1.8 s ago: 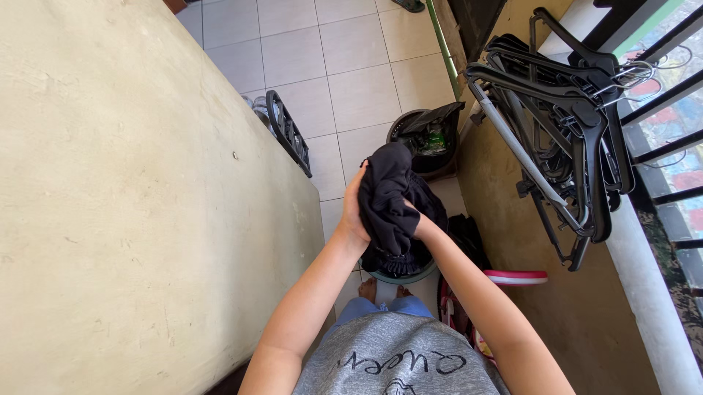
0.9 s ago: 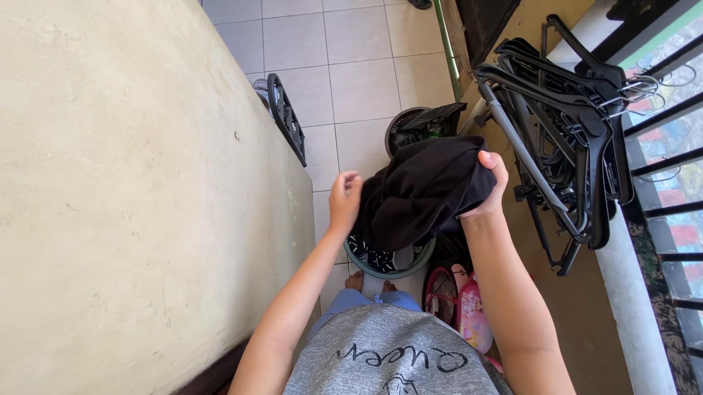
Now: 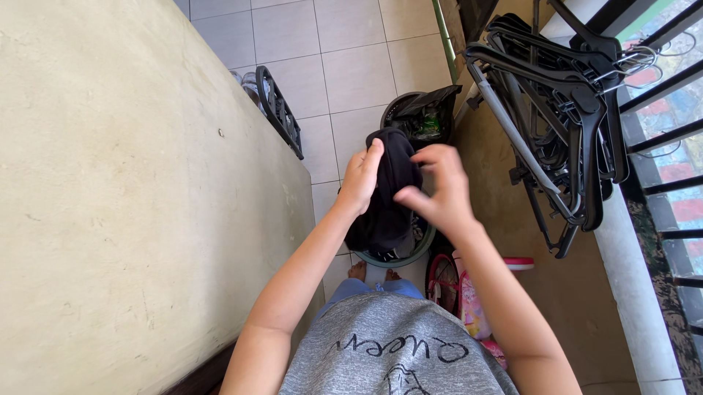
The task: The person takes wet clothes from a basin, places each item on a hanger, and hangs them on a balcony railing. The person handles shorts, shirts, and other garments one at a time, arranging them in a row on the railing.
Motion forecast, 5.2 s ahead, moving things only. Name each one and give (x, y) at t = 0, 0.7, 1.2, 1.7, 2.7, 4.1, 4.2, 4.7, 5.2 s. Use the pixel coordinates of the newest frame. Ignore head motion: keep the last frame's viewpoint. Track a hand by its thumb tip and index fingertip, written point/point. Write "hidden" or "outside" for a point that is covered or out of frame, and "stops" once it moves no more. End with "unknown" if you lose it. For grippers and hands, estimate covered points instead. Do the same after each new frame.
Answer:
black elastic-waist pants: (390, 192) (390, 181) (391, 178) (391, 181) (404, 172) (397, 181) (399, 177) (459, 154) (382, 192)
left hand: (374, 142)/(379, 169) (369, 134)/(381, 155) (357, 145)/(376, 148) (348, 155)/(354, 156) (388, 180)/(376, 160) (366, 135)/(383, 155) (374, 139)/(396, 152) (379, 198)/(381, 190) (371, 162)/(379, 149)
right hand: (408, 184)/(424, 156) (413, 181)/(411, 183) (391, 197)/(397, 193) (445, 141)/(428, 145) (447, 123)/(432, 144) (405, 177)/(414, 154) (404, 180)/(407, 165) (495, 139)/(498, 117) (431, 179)/(449, 145)

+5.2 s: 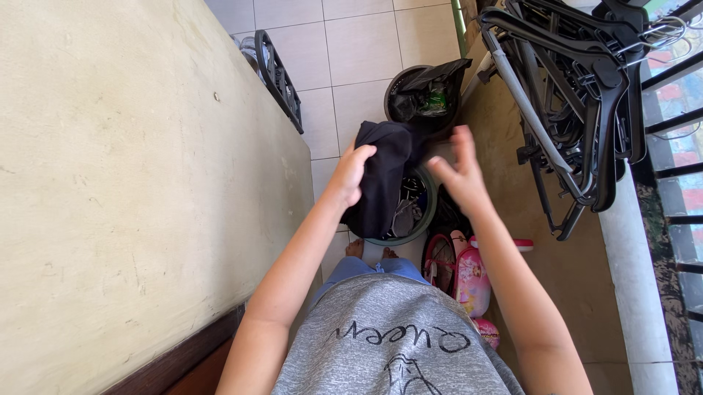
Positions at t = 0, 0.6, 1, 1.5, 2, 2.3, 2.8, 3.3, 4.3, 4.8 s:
black elastic-waist pants: (382, 178) (404, 151) (437, 166) (394, 171) (390, 183) (382, 177) (412, 172) (405, 172) (401, 178) (405, 172)
left hand: (372, 147)/(381, 133) (365, 135)/(351, 110) (403, 175)/(407, 166) (367, 129)/(397, 133) (365, 143)/(390, 144) (349, 144)/(374, 144) (374, 163)/(365, 164) (393, 164)/(386, 148) (354, 138)/(383, 140) (379, 144)/(405, 149)
right hand: (432, 166)/(453, 132) (461, 131)/(441, 121) (508, 117)/(468, 103) (453, 154)/(454, 146) (393, 184)/(398, 160) (404, 186)/(401, 176) (477, 132)/(471, 138) (440, 145)/(436, 160) (456, 152)/(452, 145) (386, 175)/(393, 154)

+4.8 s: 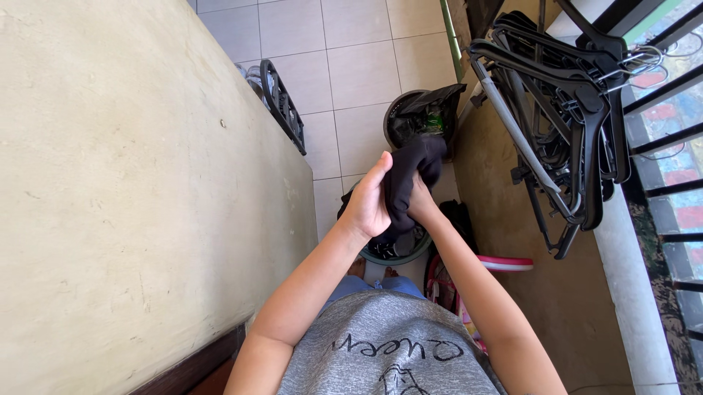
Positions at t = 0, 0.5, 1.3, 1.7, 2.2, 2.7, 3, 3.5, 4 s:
black elastic-waist pants: (409, 181) (396, 185) (423, 167) (405, 177) (417, 179) (403, 182) (400, 210) (416, 184) (396, 178)
left hand: (381, 155)/(408, 159) (338, 152)/(356, 153) (397, 170)/(404, 165) (401, 113)/(422, 115) (372, 200)/(375, 180) (390, 154)/(384, 157) (420, 170)/(414, 157) (353, 173)/(350, 165) (320, 130)/(317, 126)
right hand: (391, 184)/(397, 164) (436, 156)/(431, 151) (464, 165)/(472, 129) (418, 183)/(418, 175) (445, 128)/(424, 131) (435, 161)/(427, 162) (412, 189)/(416, 148) (478, 140)/(473, 120) (499, 161)/(492, 140)

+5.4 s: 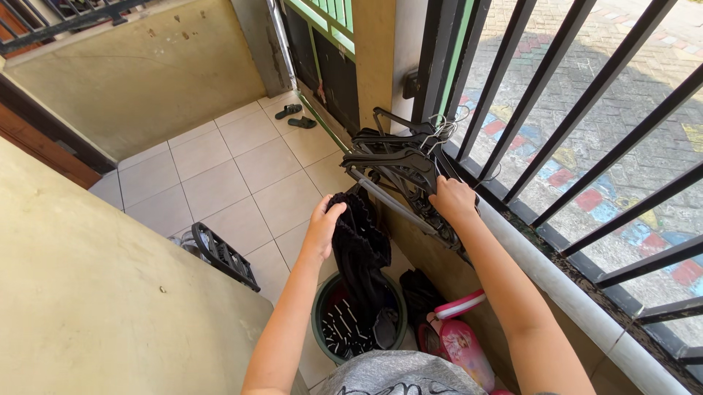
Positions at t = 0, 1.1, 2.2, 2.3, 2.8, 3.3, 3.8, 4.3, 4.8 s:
black elastic-waist pants: (360, 247) (337, 259) (299, 290) (298, 294) (301, 285) (309, 287) (322, 266) (346, 269) (414, 279)
black hanger with gray bar: (412, 176) (413, 162) (350, 225) (334, 231) (318, 196) (285, 226) (296, 225) (316, 208) (435, 196)
left hand: (344, 205)/(346, 204) (317, 201)/(322, 203) (273, 233)/(265, 245) (282, 234)/(271, 247) (291, 220)/(279, 215) (252, 241)/(244, 231) (267, 235)/(258, 231) (291, 218)/(281, 213) (380, 206)/(371, 176)
right hand: (432, 197)/(444, 188) (443, 179)/(449, 168) (392, 217)/(390, 200) (378, 219)/(373, 203) (329, 274)/(323, 261) (384, 220)/(387, 218) (358, 215)/(367, 208) (398, 217)/(398, 197) (511, 245)/(518, 232)

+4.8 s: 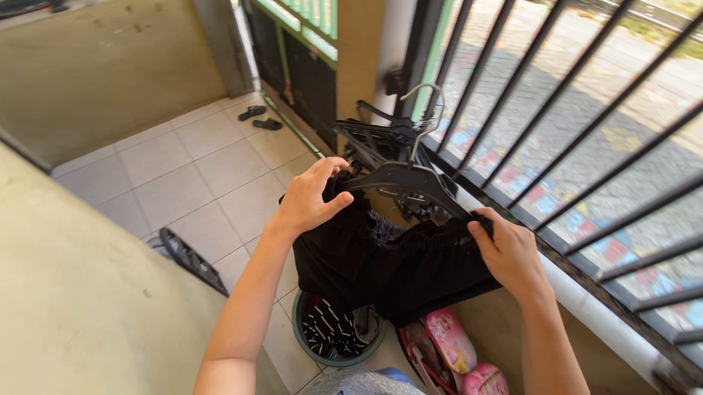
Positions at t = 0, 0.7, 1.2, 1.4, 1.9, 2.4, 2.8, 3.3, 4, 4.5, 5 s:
black elastic-waist pants: (387, 263) (523, 334) outside outside outside outside outside outside stops
black hanger with gray bar: (404, 181) (599, 247) outside outside hidden hidden hidden hidden hidden hidden hidden
left hand: (354, 194)/(343, 168) (522, 230)/(524, 210) (680, 289)/(676, 268) outside outside outside outside outside outside (615, 244)/(638, 199) (422, 221)/(425, 185)
right hand: (470, 223)/(475, 213) (684, 343)/(693, 331) outside outside unknown

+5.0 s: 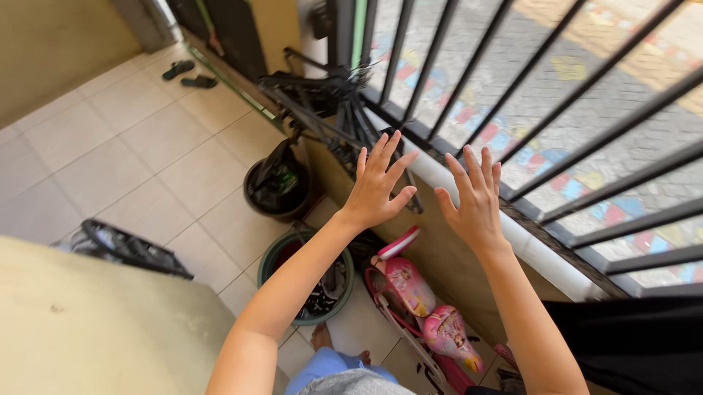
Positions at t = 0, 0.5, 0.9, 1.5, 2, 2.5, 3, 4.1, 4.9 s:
black hanger with gray bar: hidden (288, 227) (288, 227) (288, 227) (288, 227) (293, 216) (291, 225) (236, 251) (210, 232)
black garment with white stripes: (322, 296) (322, 296) (322, 296) (322, 296) (322, 296) (322, 296) (252, 241) (215, 267) (206, 273)
left hand: (413, 191)/(416, 153) (289, 209)/(279, 178) (238, 230)/(226, 208) (239, 258)/(230, 243) (255, 269)/(247, 256) (261, 276)/(255, 264) (260, 277)/(258, 273) (245, 281)/(248, 283) (244, 277)/(238, 270)
right hand: (438, 189)/(449, 156) (323, 205)/(318, 178) (279, 225)/(270, 207) (290, 238)/(289, 228) (301, 249)/(303, 242) (299, 240)/(307, 234) (303, 246)/(304, 245) (260, 279)/(260, 271) (241, 255)/(240, 258)

